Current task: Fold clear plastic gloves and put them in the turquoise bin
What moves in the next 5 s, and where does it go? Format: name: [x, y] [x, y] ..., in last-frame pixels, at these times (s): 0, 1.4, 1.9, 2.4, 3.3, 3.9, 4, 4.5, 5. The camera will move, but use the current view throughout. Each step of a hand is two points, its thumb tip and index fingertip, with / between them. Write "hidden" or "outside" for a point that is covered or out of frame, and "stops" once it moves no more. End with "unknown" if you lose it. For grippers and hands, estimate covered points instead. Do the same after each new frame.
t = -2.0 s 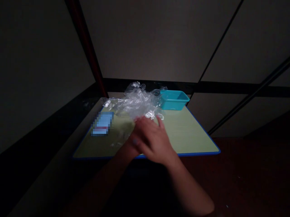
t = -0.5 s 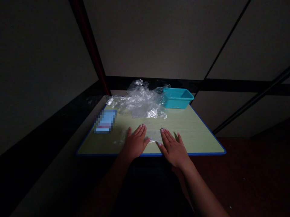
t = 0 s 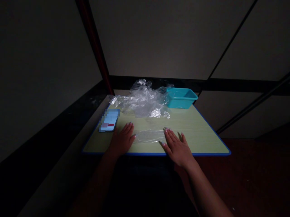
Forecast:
clear plastic glove: [147, 136] [147, 136] [147, 136] [147, 136] [147, 136] [147, 127] [145, 130] [155, 132] [158, 132]
left hand: [134, 135]/[134, 126] [132, 135]/[132, 123] [131, 135]/[132, 123] [131, 135]/[132, 124] [129, 136]/[132, 124] [131, 136]/[132, 124] [133, 137]/[133, 124] [147, 144]/[147, 133] [148, 144]/[151, 140]
right hand: [163, 143]/[164, 130] [168, 114]/[164, 103] [172, 114]/[164, 108] [144, 132]/[142, 123] [138, 133]/[136, 124] [170, 114]/[160, 107] [164, 120]/[156, 112] [193, 114]/[180, 106] [176, 149]/[174, 142]

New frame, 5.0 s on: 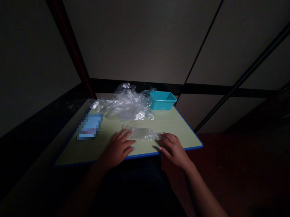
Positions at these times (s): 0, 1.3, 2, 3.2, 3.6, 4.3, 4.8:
clear plastic glove: [142, 134] [145, 129] [146, 129] [140, 140] [141, 140] [139, 140] [139, 139]
left hand: [133, 147]/[136, 142] [129, 131]/[129, 132] [130, 129]/[130, 131] [128, 140]/[128, 132] [133, 139]/[132, 130] [130, 144]/[132, 134] [127, 141]/[129, 133]
right hand: [159, 148]/[157, 142] [164, 120]/[164, 119] [162, 122]/[163, 124] [158, 135]/[159, 133] [157, 131]/[155, 130] [155, 133]/[155, 133] [158, 125]/[156, 124]

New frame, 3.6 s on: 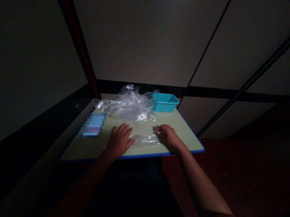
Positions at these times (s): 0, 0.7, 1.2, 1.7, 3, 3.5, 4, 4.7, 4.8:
left hand: [134, 139]/[134, 130] [131, 144]/[133, 134] [128, 141]/[130, 133] [127, 137]/[127, 136] [135, 135]/[133, 136] [136, 133]/[133, 135] [134, 132]/[131, 136] [138, 131]/[134, 134] [139, 130]/[134, 134]
right hand: [158, 133]/[156, 132] [156, 135]/[156, 135] [159, 127]/[157, 126] [153, 138]/[155, 135] [156, 134]/[155, 133] [158, 135]/[156, 134] [157, 133]/[158, 134] stops

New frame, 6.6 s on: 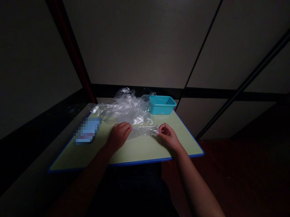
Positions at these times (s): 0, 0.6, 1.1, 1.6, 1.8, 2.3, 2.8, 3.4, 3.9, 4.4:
clear plastic glove: [143, 131] [144, 133] [143, 136] [143, 137] [142, 136] [142, 135] [142, 133] [142, 142] stops
left hand: [131, 128]/[131, 132] [135, 130]/[134, 133] [135, 131]/[134, 134] [135, 129]/[133, 133] [134, 128]/[132, 133] [132, 129]/[130, 133] [130, 130]/[127, 134] [138, 135]/[136, 139] [136, 136]/[133, 139] [139, 139]/[137, 133]
right hand: [156, 132]/[161, 131] [157, 132]/[158, 128] [154, 137]/[156, 133] [154, 145]/[151, 138] [154, 144]/[151, 138] [161, 136]/[155, 137] [164, 132]/[159, 134] [153, 142]/[150, 135] [155, 135]/[155, 137] [156, 134]/[153, 133]

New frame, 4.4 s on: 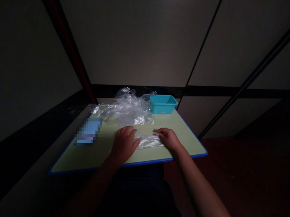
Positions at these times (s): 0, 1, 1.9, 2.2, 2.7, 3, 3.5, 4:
clear plastic glove: [145, 142] [138, 143] stops
left hand: [140, 139]/[137, 133] [149, 157]/[144, 141] [151, 150]/[148, 136] [150, 153]/[145, 139] [138, 153]/[135, 138] [128, 159]/[127, 144] [121, 159]/[119, 146] [146, 153]/[143, 139]

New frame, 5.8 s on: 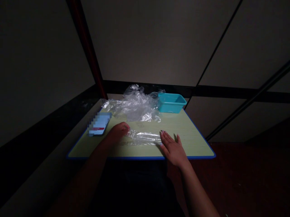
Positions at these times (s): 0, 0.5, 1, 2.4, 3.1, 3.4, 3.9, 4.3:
left hand: [129, 130]/[128, 129] [126, 130]/[127, 128] [121, 143]/[118, 144] [148, 136]/[143, 126] [115, 121]/[119, 113] [134, 141]/[136, 131] [130, 136]/[129, 124] [137, 143]/[134, 129]
right hand: [160, 143]/[160, 133] [159, 144]/[160, 133] [160, 144]/[160, 133] [157, 144]/[159, 133] [158, 144]/[159, 132] [158, 144]/[159, 132] [171, 134]/[168, 128] [170, 136]/[170, 135]

